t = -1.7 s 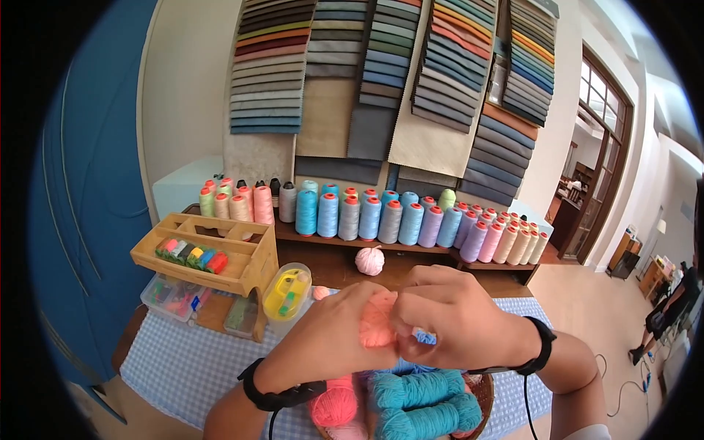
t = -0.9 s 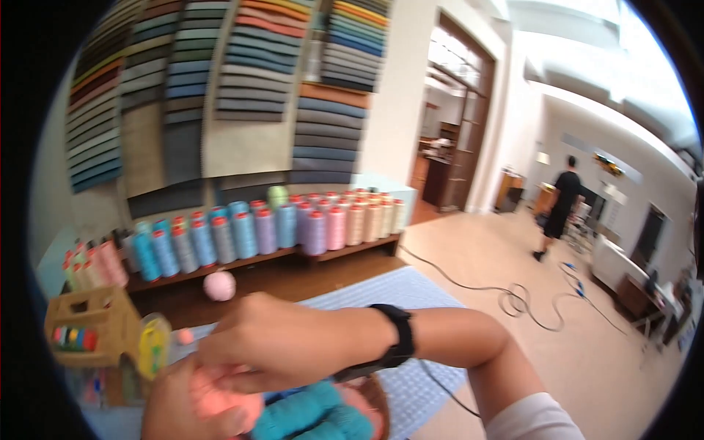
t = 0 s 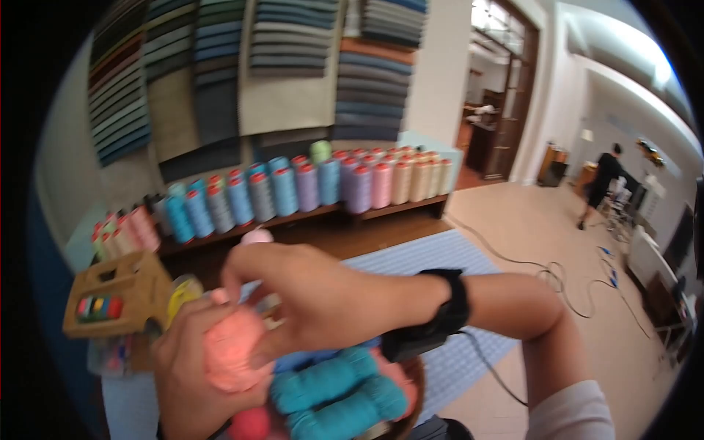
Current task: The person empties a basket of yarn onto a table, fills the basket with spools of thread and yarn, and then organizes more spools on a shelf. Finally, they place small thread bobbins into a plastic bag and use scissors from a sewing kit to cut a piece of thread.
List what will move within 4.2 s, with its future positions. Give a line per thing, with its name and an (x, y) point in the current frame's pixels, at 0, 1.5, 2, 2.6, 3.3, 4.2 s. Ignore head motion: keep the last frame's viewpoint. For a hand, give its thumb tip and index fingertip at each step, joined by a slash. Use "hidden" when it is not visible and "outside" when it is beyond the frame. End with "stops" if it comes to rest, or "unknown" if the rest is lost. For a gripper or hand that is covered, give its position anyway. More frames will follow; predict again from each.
peach yarn ball: (235, 350) (396, 359) stops
short white yarn scrap: hidden (381, 265) (381, 265) (381, 265) (344, 246) hidden
left hand: (261, 374)/(227, 313) outside/(330, 425) outside/(331, 426) outside/(326, 426) (256, 387)/(259, 358) (115, 313)/(106, 275)
right hand: (260, 360)/(234, 294) (415, 390)/(408, 356) (411, 389)/(402, 360) (399, 282)/(395, 276) (357, 254)/(352, 251) (147, 341)/(149, 332)

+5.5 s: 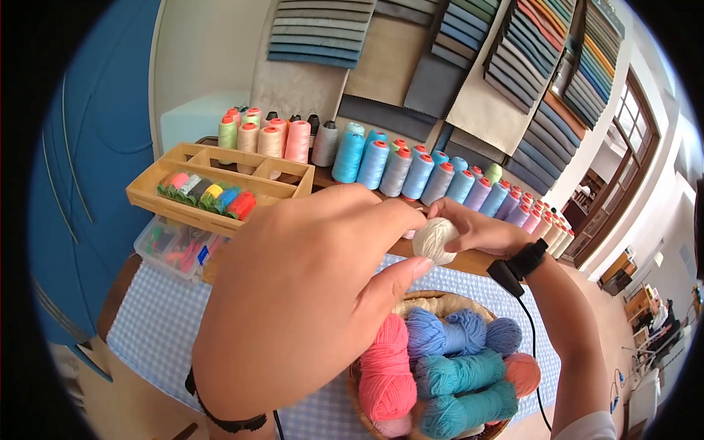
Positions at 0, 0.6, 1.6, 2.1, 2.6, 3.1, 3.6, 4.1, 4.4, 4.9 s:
white yarn ball: (436, 241) (489, 287) (477, 286) (447, 298) (448, 298) (446, 301) (442, 304) (442, 303) (441, 305) (437, 313)
left hand: (401, 264)/(401, 218) (478, 328)/(517, 245) (437, 278)/(451, 233) (432, 287)/(437, 249) (424, 289)/(437, 251) (429, 295)/(438, 258) (431, 299)/(437, 262) (417, 352)/(422, 321) (414, 353)/(416, 323) (415, 360)/(421, 333)
right hand: (446, 251)/(424, 217) (518, 236)/(467, 245) (478, 319)/(483, 260) (453, 320)/(439, 277) (454, 317)/(440, 275) (460, 304)/(452, 285) (457, 314)/(450, 294) (453, 312)/(437, 279) (448, 309)/(439, 298) (449, 338)/(439, 296)

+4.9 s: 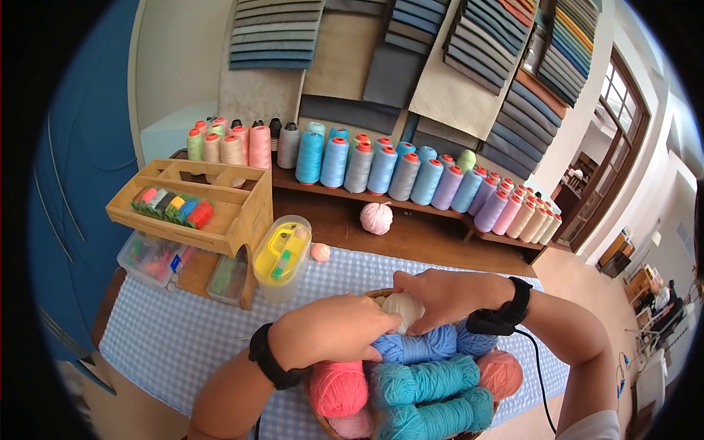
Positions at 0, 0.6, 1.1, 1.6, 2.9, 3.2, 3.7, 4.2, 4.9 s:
left hand: (374, 361)/(381, 333) (367, 334)/(367, 313) (343, 351)/(357, 312) (325, 353)/(345, 317) (329, 349)/(352, 316) (311, 333)/(331, 302) (270, 287)/(279, 271) (254, 286)/(267, 260) (286, 290)/(294, 255)
right hand: (411, 339)/(402, 294) (425, 317)/(407, 284) (520, 375)/(472, 313) (511, 389)/(477, 328) (490, 398)/(472, 338) (521, 395)/(484, 315) (410, 256)/(394, 229) (389, 226)/(377, 206) (386, 241)/(379, 206)

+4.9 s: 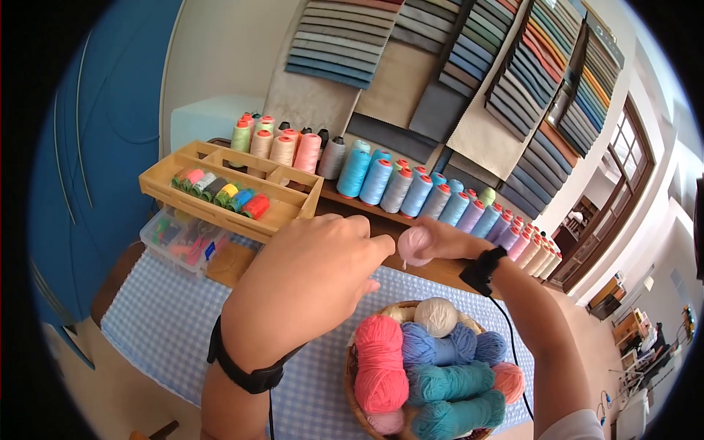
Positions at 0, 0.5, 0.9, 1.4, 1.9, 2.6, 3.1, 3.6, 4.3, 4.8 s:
light pink yarn ball: (416, 245) (491, 292) (482, 307) (479, 331) (478, 344) (478, 339) (480, 340) (480, 349) (483, 355) (483, 357)
left hand: (366, 287)/(378, 258) (479, 332)/(518, 262) (479, 342)/(516, 288) (474, 362)/(510, 313) (472, 373)/(510, 327) (471, 367)/(506, 318) (474, 366)/(509, 318) (473, 372)/(508, 327) (483, 382)/(508, 330) (481, 383)/(510, 333)
right hand: (418, 259)/(413, 228) (519, 289)/(477, 259) (539, 348)/(543, 325) (514, 368)/(519, 346) (518, 365)/(521, 357) (521, 367)/(525, 360) (526, 365)/(529, 359) (524, 365)/(529, 349) (527, 371)/(525, 364) (527, 370)/(523, 360)

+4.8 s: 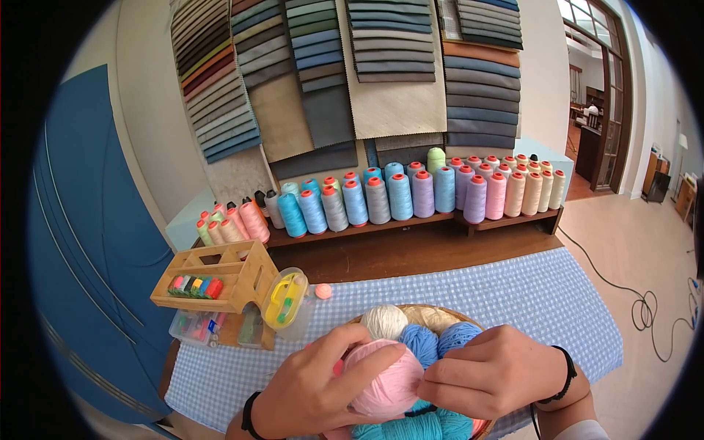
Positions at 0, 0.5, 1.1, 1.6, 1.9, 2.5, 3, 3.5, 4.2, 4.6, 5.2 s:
light pink yarn ball: (382, 377) (372, 360) (370, 356) (378, 366) (378, 366) (380, 372) (382, 375) (381, 376) (379, 378) stops
left hand: (390, 406)/(396, 350) (385, 395)/(377, 336) (379, 388)/(379, 334) (381, 393)/(392, 344) (382, 394)/(392, 344) (388, 403)/(390, 346) (393, 406)/(393, 346) (395, 408)/(386, 347) (395, 413)/(384, 350) stops
right hand: (445, 393)/(425, 383) (428, 386)/(440, 357) (448, 379)/(443, 369) (445, 382)/(435, 369) (433, 385)/(438, 373) (444, 386)/(432, 374) (445, 388)/(429, 379) (443, 389)/(432, 377) (448, 383)/(446, 376) (442, 386)/(434, 378) (443, 383)/(435, 376)

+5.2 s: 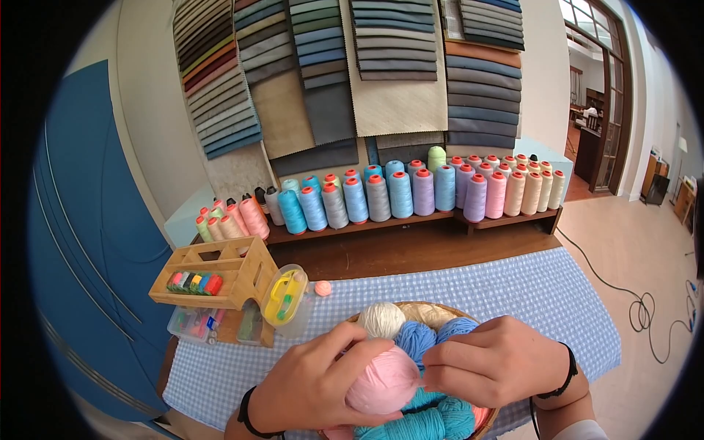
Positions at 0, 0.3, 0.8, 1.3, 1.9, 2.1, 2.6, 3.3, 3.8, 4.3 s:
light pink yarn ball: (380, 377) (382, 381) (371, 367) (377, 373) (367, 362) (367, 361) (359, 347) (368, 355) (386, 376) (379, 357)
left hand: (395, 413)/(386, 348) (396, 415)/(389, 351) (384, 397)/(377, 339) (386, 412)/(385, 348) (382, 396)/(369, 329) (382, 400)/(372, 330) (371, 379)/(358, 316) (366, 388)/(383, 332) (374, 404)/(412, 398) (372, 393)/(381, 330)
right hand: (446, 379)/(437, 372) (446, 384)/(442, 376) (446, 388)/(441, 378) (445, 384)/(434, 375) (445, 374)/(443, 365) (450, 368)/(439, 355) (448, 371)/(439, 362) (453, 361)/(441, 346) (444, 372)/(445, 361) (440, 369)/(440, 349)

